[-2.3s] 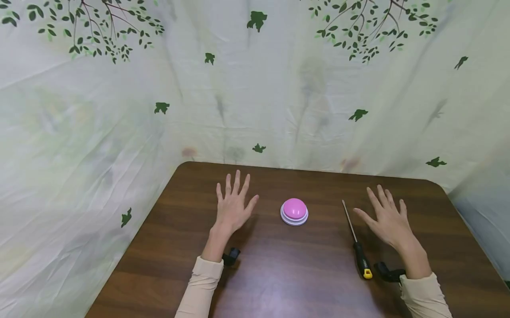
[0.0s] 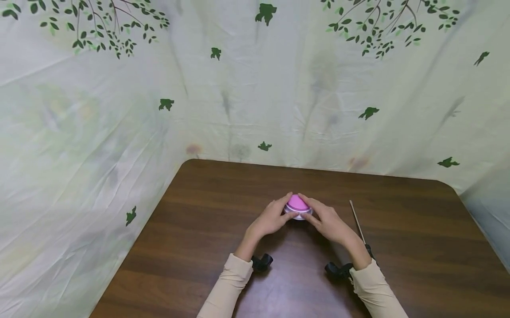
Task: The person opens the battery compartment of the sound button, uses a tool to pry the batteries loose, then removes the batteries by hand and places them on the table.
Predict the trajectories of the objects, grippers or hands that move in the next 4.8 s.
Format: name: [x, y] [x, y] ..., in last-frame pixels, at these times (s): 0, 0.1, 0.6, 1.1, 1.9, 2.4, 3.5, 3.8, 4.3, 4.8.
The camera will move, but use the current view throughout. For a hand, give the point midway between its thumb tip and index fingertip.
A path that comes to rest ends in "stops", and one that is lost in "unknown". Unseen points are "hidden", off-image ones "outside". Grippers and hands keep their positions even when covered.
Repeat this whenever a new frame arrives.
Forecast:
left hand: [287, 202] [287, 200] [289, 194] [287, 193] [286, 190] [287, 190] [292, 203] [293, 207] stops
right hand: [293, 205] [292, 205] [297, 198] [300, 196] [305, 192] [307, 196] [306, 204] [307, 207] stops

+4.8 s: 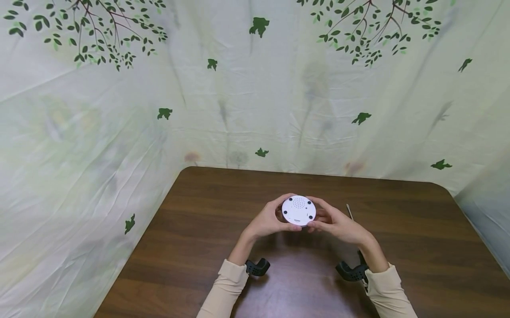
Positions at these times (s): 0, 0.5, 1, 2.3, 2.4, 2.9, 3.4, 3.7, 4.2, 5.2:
pink and white sound button: [299, 211] [298, 212] [296, 214] [295, 221] [295, 221] [295, 221] [295, 220] [295, 219] [295, 220] [299, 222]
white battery cover: [297, 217] [298, 218] [300, 219] hidden hidden hidden [298, 224] [296, 220] [297, 226] [337, 204]
left hand: [292, 212] [292, 214] [293, 216] [293, 226] stops
right hand: [300, 212] [299, 211] [291, 219] [292, 226] [291, 225] [288, 225] [293, 225] [291, 228] [292, 227] [330, 209]

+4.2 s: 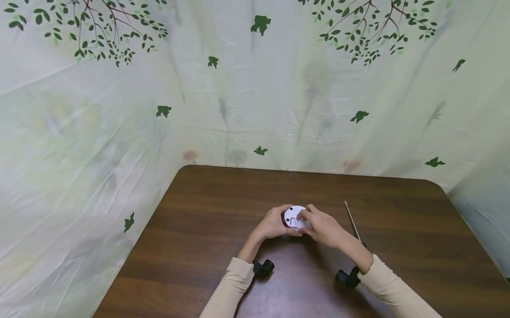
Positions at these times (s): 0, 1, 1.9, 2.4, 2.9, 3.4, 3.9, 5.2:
white battery cover: [297, 223] [335, 201] [339, 204] stops
black and yellow screwdriver: [359, 238] [359, 238] [359, 238] [362, 243] [383, 231] [378, 218] [362, 213] [345, 202]
right hand: [292, 224] [329, 206] [355, 229] [359, 254] [382, 241] [389, 219] [370, 207] [352, 193]

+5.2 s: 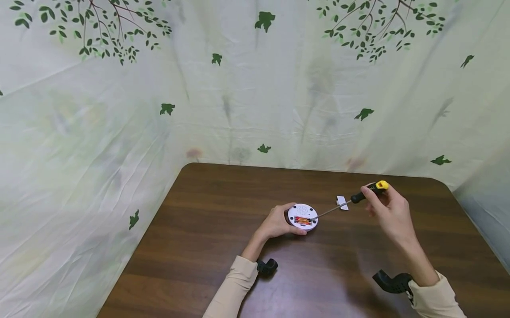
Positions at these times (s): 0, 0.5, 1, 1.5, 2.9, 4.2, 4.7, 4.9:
black and yellow screwdriver: [351, 201] [361, 207] [362, 223] [364, 223] [363, 215] [365, 223] stops
right hand: [356, 191] [366, 198] [370, 217] [374, 217] [370, 210] [374, 221] stops

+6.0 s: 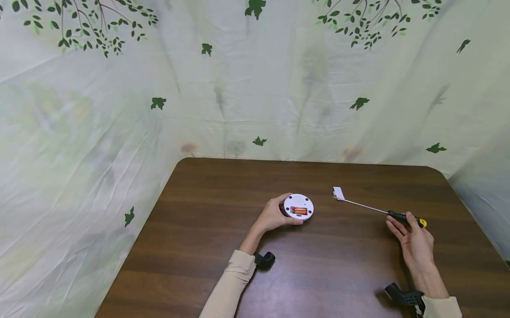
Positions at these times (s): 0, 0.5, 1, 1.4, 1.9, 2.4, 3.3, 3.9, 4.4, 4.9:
black and yellow screwdriver: [387, 213] [425, 215] [394, 216] [383, 221] stops
orange battery: [300, 208] [301, 209] [301, 208] [300, 208] [300, 209] [299, 209] [300, 209] [316, 199] [382, 187] [410, 190]
right hand: [398, 213] [437, 219] [398, 229] [381, 235] [325, 206] [300, 209] [299, 209] [316, 201] [379, 189] [407, 194]

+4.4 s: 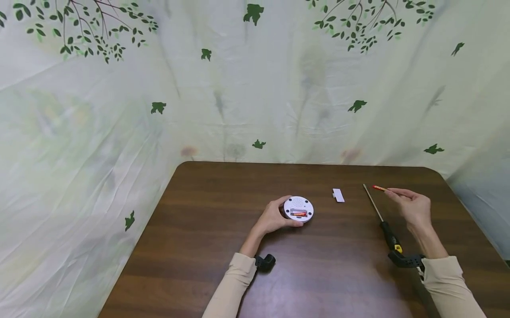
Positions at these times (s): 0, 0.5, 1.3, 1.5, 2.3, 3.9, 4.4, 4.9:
orange battery: [380, 188] [408, 191] [406, 194] stops
orange battery: [300, 215] [300, 214] [300, 214] [300, 214] [300, 214] [418, 188] [414, 194] [413, 195]
right hand: [378, 190] [406, 195] [403, 199] [401, 196] [296, 214] [414, 190] [410, 198] [410, 199]

